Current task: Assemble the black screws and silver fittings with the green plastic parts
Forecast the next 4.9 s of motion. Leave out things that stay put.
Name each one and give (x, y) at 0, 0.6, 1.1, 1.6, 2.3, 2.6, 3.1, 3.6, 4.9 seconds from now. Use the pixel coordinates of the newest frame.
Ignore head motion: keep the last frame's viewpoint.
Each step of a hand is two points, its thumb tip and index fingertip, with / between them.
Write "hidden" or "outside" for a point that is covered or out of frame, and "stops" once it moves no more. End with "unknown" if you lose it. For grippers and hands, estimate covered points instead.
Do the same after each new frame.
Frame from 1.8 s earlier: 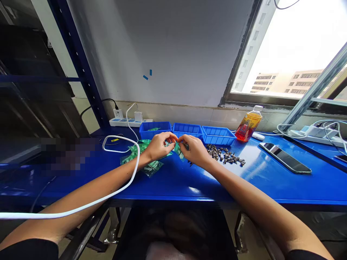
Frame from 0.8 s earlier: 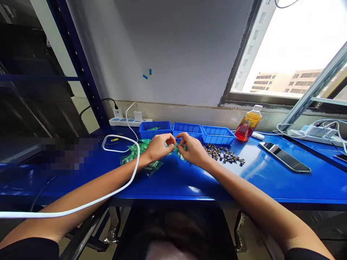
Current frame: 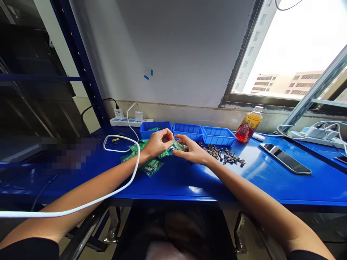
right hand: (171, 153)/(172, 138) (182, 152)/(175, 141) (181, 151)/(176, 142) (180, 142)/(180, 144) (180, 142)/(180, 142) (179, 143)/(178, 143) (177, 142)/(180, 142) (173, 147)/(176, 144) (173, 150)/(182, 147)

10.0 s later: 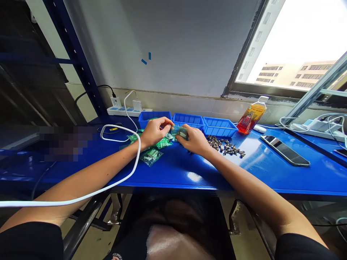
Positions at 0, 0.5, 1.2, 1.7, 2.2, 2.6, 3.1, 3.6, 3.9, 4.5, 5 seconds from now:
small green plastic bag of parts: (180, 133) (180, 133) (179, 134) (179, 134) (179, 134) (180, 132) (180, 133) (181, 133) (178, 130) (174, 127) (177, 133)
left hand: (171, 126)/(174, 127) (170, 127)/(174, 127) (170, 127)/(174, 128) (170, 127)/(174, 129) (171, 127)/(174, 129) (172, 127)/(172, 128) (175, 126)/(178, 127) (177, 134)/(178, 132) (179, 136)/(179, 136) (175, 126)/(174, 131) (171, 138)/(179, 134)
right hand: (177, 137)/(179, 135) (176, 137)/(180, 137) (176, 138)/(180, 139) (177, 139)/(180, 139) (177, 138)/(179, 138) (181, 134)/(178, 130) (188, 131)/(179, 132) (184, 122)/(180, 134) (181, 129)/(180, 131) (177, 133)/(173, 134) (180, 127)/(176, 132)

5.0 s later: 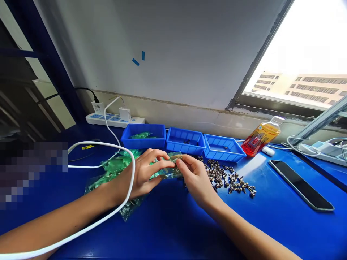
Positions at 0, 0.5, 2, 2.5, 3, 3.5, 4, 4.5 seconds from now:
small green plastic bag of parts: (170, 165) (166, 153) (177, 162) (181, 162) (176, 159) (180, 159) (188, 158) (191, 159)
left hand: (161, 170)/(172, 166) (160, 154)/(163, 158) (173, 160)/(180, 159) (176, 155)/(177, 145) (173, 151)/(176, 149) (187, 162)/(185, 159) (194, 168)/(192, 158) (189, 169)/(191, 167)
right hand: (175, 159)/(168, 163) (174, 168)/(159, 160) (174, 168)/(176, 151) (180, 163)/(179, 146) (183, 156)/(181, 147) (189, 162)/(188, 161) (192, 166)/(193, 169) (193, 168)/(194, 174)

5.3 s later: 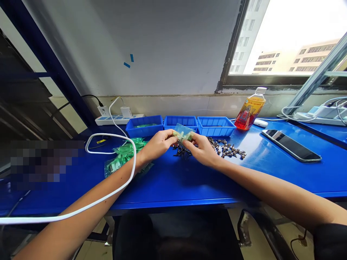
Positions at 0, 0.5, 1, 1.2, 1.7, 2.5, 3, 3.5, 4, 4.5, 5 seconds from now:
small green plastic bag of parts: (183, 134) (181, 135) (179, 134) (180, 134) (180, 135) (180, 137) (180, 138) (181, 139) (179, 142) (183, 137) (181, 140)
left hand: (180, 137)/(183, 141) (183, 141)/(182, 143) (184, 141)/(179, 142) (184, 140)/(179, 144) (182, 139)/(179, 146) (179, 141)/(176, 146) (178, 141)/(176, 146) (178, 141)/(176, 147) (176, 144)/(171, 149) (178, 141)/(175, 145) (178, 144)/(172, 148)
right hand: (182, 141)/(183, 145) (184, 142)/(186, 144) (181, 140)/(187, 146) (180, 140)/(189, 147) (182, 141)/(188, 147) (181, 144)/(187, 149) (180, 146)/(185, 149) (179, 146)/(185, 150) (176, 152)/(183, 151) (174, 153)/(177, 155) (175, 151)/(177, 149)

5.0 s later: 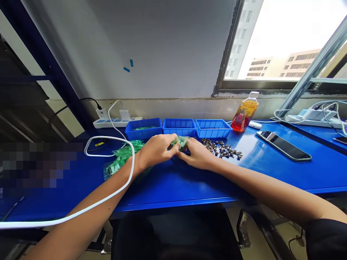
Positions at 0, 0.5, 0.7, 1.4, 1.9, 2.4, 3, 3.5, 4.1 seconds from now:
left hand: (177, 146)/(172, 150) (178, 144)/(176, 148) (179, 143)/(176, 147) (179, 141)/(177, 146) (177, 144)/(173, 149) (171, 138)/(173, 140) (175, 142)/(176, 144) (176, 142)/(176, 145) (177, 144)/(180, 144)
right hand: (174, 153)/(176, 151) (173, 153)/(176, 153) (173, 153)/(175, 152) (175, 150)/(174, 150) (177, 149)/(177, 151) (183, 139)/(184, 144) (185, 140)/(188, 143) stops

